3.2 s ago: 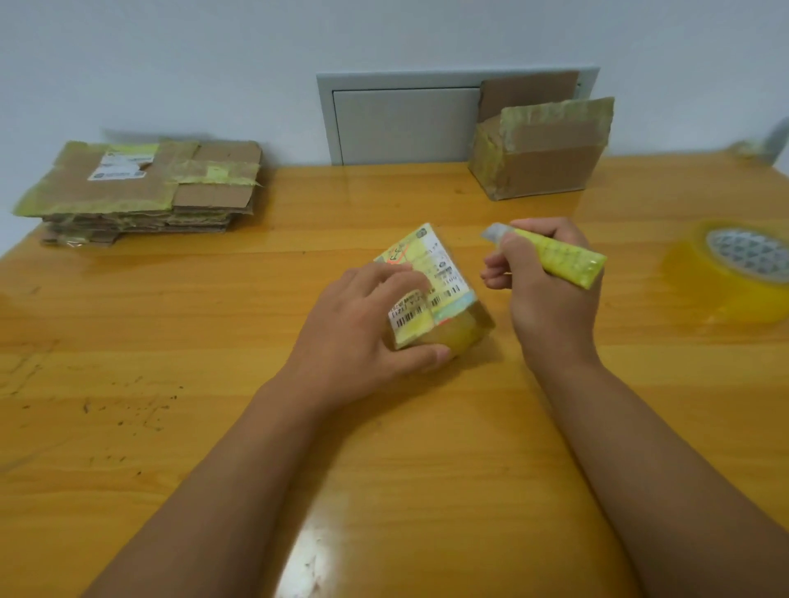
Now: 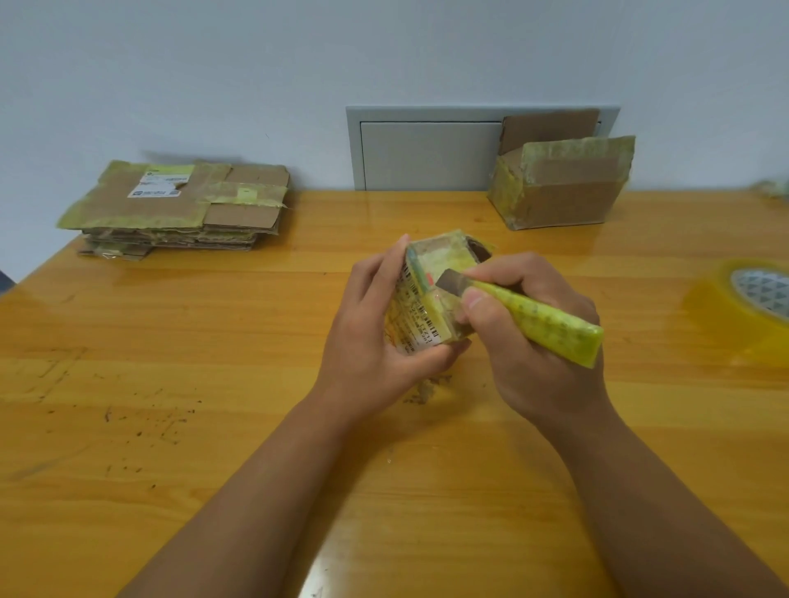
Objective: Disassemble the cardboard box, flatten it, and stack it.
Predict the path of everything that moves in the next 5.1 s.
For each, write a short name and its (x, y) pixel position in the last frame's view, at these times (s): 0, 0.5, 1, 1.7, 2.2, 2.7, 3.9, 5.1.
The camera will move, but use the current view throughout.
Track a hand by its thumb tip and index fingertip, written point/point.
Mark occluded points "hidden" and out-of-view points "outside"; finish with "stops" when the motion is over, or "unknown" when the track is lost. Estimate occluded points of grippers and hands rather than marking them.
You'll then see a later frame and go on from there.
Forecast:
small cardboard box with barcode label: (429, 293) (430, 295) (416, 278) (426, 289) (422, 282) (437, 292) (436, 344) (380, 313)
yellow utility knife: (524, 316) (521, 316) (518, 331) (521, 321) (529, 332) (603, 299) (528, 302) (548, 302)
left hand: (458, 337)/(406, 236) (458, 343)/(409, 239) (441, 316)/(375, 230) (453, 332)/(397, 233) (448, 323)/(383, 234) (453, 350)/(415, 248) (433, 319)/(449, 292) (397, 336)/(433, 281)
right hand: (469, 287)/(456, 280) (472, 285)/(465, 277) (467, 302)/(458, 302) (467, 293)/(459, 285) (471, 307)/(462, 307) (572, 248)/(569, 239) (502, 284)/(498, 289) (525, 277)/(521, 282)

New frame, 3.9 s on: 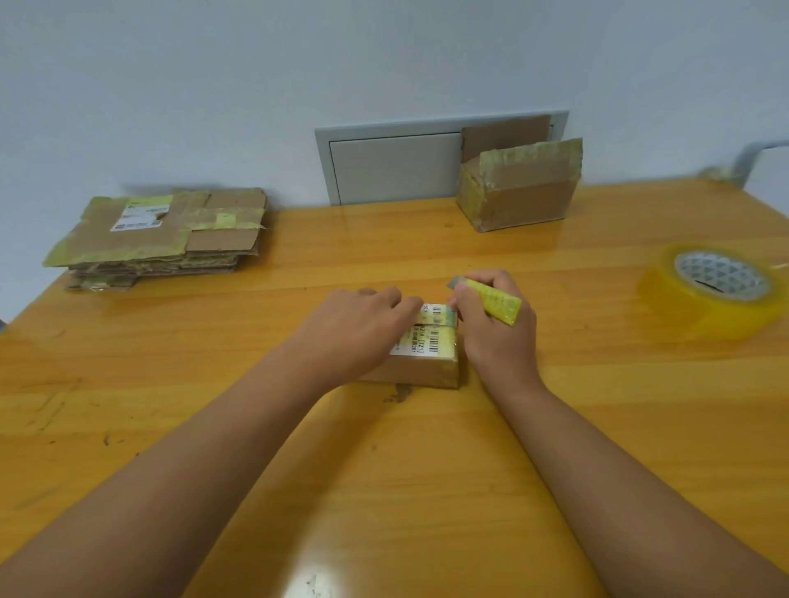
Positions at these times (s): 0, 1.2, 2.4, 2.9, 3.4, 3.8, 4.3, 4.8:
small cardboard box with barcode label: (409, 345) (356, 321) (408, 306) stops
yellow utility knife: (487, 300) (505, 299) (479, 322) (478, 321) (470, 321) (469, 323) (473, 324) (463, 324)
left hand: (405, 322)/(418, 296) (373, 341)/(403, 288) (439, 339)/(383, 250) (444, 344)/(399, 263) (437, 341)/(398, 264) stops
right hand: (463, 286)/(459, 290) (483, 277)/(479, 283) (432, 295)/(438, 270) (434, 291)/(436, 275) (428, 290)/(428, 268) (429, 290)/(427, 275) (435, 292)/(429, 284) (425, 296)/(420, 280)

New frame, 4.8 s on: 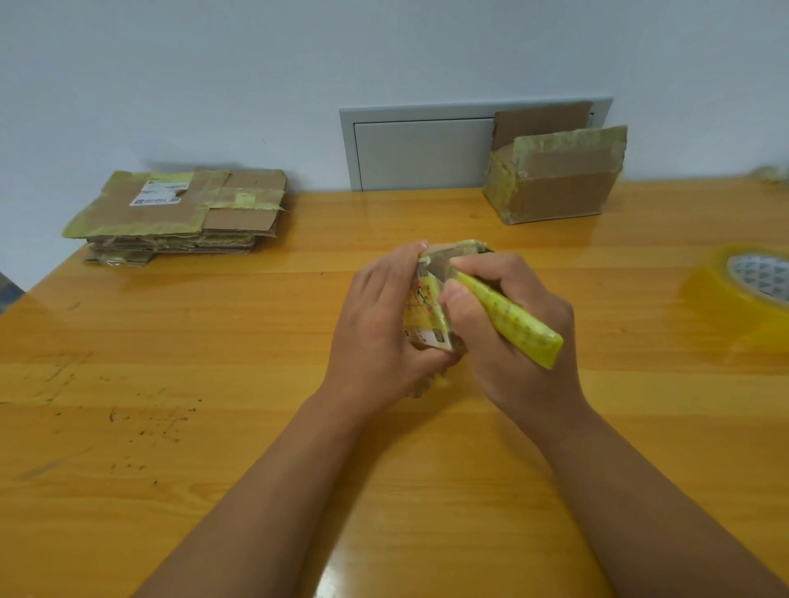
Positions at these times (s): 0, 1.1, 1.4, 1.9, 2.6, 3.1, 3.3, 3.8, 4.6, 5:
small cardboard box with barcode label: (435, 298) (432, 291) (433, 290) (430, 284) (418, 269) (420, 270) (418, 266) (383, 309) (384, 299) (388, 301)
yellow utility knife: (499, 314) (496, 317) (498, 317) (498, 320) (479, 329) (488, 330) (500, 335) (520, 304) (467, 294) (474, 289)
left hand: (460, 332)/(422, 244) (459, 330)/(411, 239) (461, 331)/(413, 240) (457, 323)/(406, 235) (446, 306)/(388, 225) (450, 306)/(387, 227) (445, 302)/(376, 223) (436, 354)/(404, 243) (376, 280)/(349, 256) (370, 282)/(351, 258)
right hand: (457, 281)/(452, 262) (458, 285)/(453, 269) (461, 284)/(456, 272) (460, 288)/(448, 282) (439, 299)/(437, 283) (448, 302)/(436, 300) (455, 303)/(443, 303) (482, 266)/(479, 249) (418, 312)/(450, 264) (431, 300)/(455, 264)

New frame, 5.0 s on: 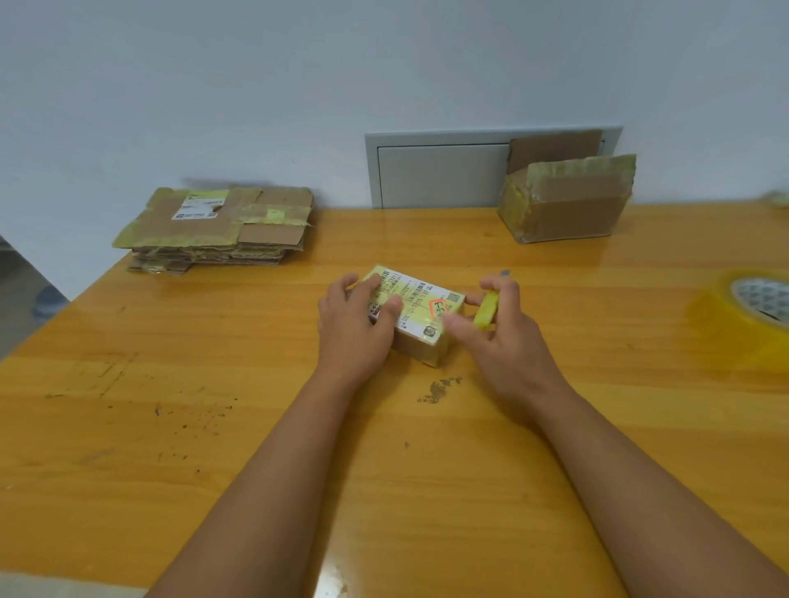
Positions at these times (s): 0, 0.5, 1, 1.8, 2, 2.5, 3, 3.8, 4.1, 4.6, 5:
small cardboard box with barcode label: (409, 313) (398, 302) (423, 310) (426, 310) (427, 308) (421, 306) (413, 303) (439, 282) (414, 272) (462, 261) (430, 288)
yellow utility knife: (489, 305) (465, 366) (457, 376) stops
left hand: (392, 295)/(375, 273) (398, 297)/(371, 274) (421, 315)/(403, 281) (414, 311)/(415, 280) (402, 311)/(425, 285) (384, 298)/(385, 302) (366, 316)/(367, 271) (378, 269)/(383, 311) (338, 266)/(359, 287) (425, 286)/(373, 240) (377, 276)/(380, 255)
right hand: (450, 314)/(472, 281) (419, 395)/(454, 374) (449, 310)/(459, 299) (457, 275)/(465, 286) (460, 296)/(457, 285) (447, 311)/(441, 301) (451, 301)/(464, 244) (463, 290)/(506, 253) (493, 260)/(476, 251) (468, 278)/(488, 265) (507, 256)/(511, 244)

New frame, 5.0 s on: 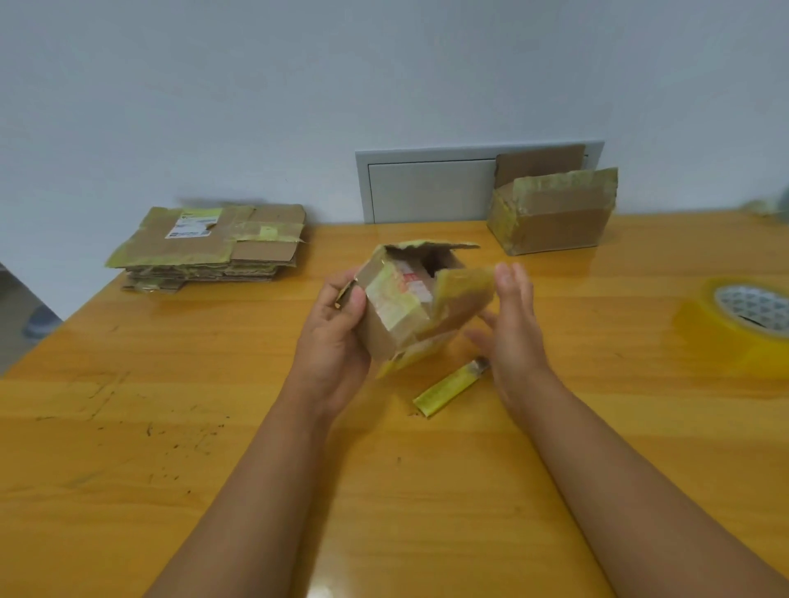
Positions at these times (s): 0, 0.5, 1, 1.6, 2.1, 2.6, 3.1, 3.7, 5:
small cardboard box with barcode label: (419, 302) (440, 299) (435, 296) (445, 304) (394, 281) (392, 285) (366, 322) (369, 327) (368, 320)
left hand: (366, 292)/(369, 271) (380, 296)/(380, 275) (386, 310)/(386, 272) (405, 316)/(386, 275) (342, 303)/(340, 265) (353, 295)/(350, 285) (336, 332)/(329, 305) (365, 320)/(361, 295) (341, 326)/(312, 302)
right hand: (493, 270)/(498, 257) (471, 280)/(484, 267) (473, 305)/(486, 261) (453, 305)/(493, 276) (462, 313)/(454, 270) (446, 303)/(470, 262) (398, 315)/(410, 292) (372, 327)/(368, 301) (413, 323)/(428, 298)

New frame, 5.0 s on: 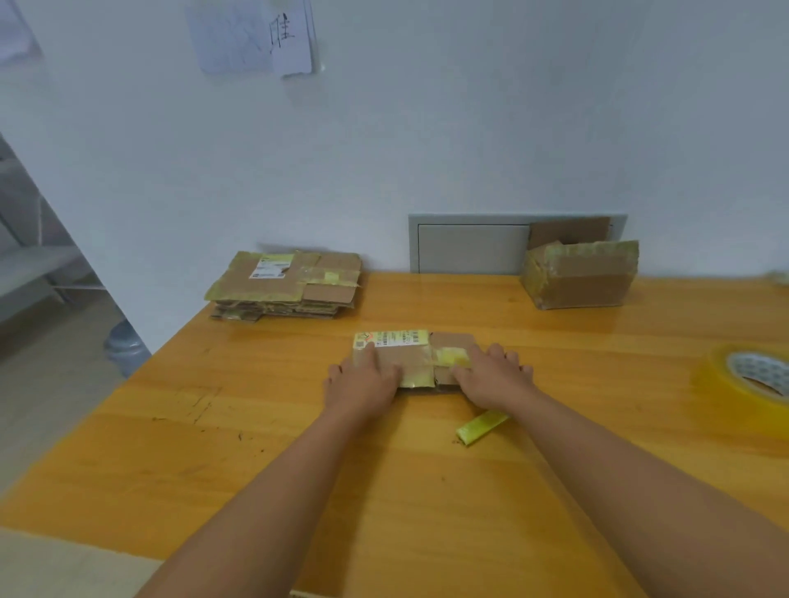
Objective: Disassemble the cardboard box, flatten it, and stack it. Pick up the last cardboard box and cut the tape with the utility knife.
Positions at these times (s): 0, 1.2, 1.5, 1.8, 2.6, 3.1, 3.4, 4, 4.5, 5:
small cardboard box with barcode label: (414, 359) (297, 277) (294, 282) (295, 279) (284, 273) stops
plain brown cardboard box with open flaps: (578, 268) (578, 268) (578, 268) (578, 268) (578, 268) (551, 277) (482, 294) (427, 320) (432, 325) (431, 325)
left hand: (395, 363)/(369, 341) (291, 290)/(285, 276) (300, 296)/(287, 285) (301, 292)/(288, 287) (556, 290)/(532, 260) (547, 282)/(536, 269) (472, 307)/(465, 290) (395, 351)/(403, 345) (404, 360)/(388, 316) (409, 360)/(415, 324)
right hand: (455, 364)/(467, 344) (299, 304)/(302, 285) (305, 314)/(306, 285) (311, 301)/(313, 278) (569, 361)/(579, 342) (568, 359)/(576, 343) (569, 361)/(576, 348) (499, 313)/(475, 323) (472, 360)/(459, 326) (462, 366)/(442, 326)

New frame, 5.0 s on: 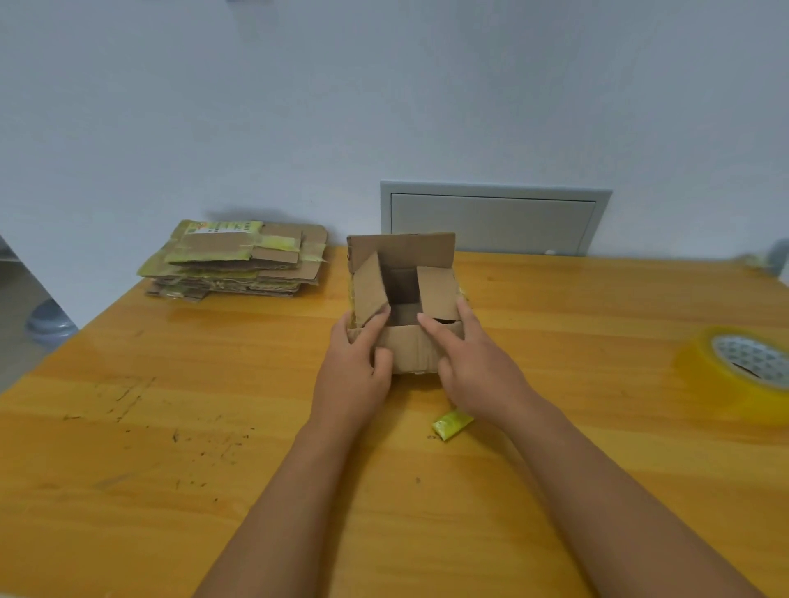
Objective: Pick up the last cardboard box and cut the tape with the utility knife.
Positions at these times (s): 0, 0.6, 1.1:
plain brown cardboard box with open flaps: (404, 305) (397, 284) (401, 311)
left hand: (380, 344)/(388, 303) (367, 314)/(310, 267) (378, 314)/(361, 311)
right hand: (441, 351)/(419, 306) (475, 317)/(478, 273) (447, 310)/(449, 292)

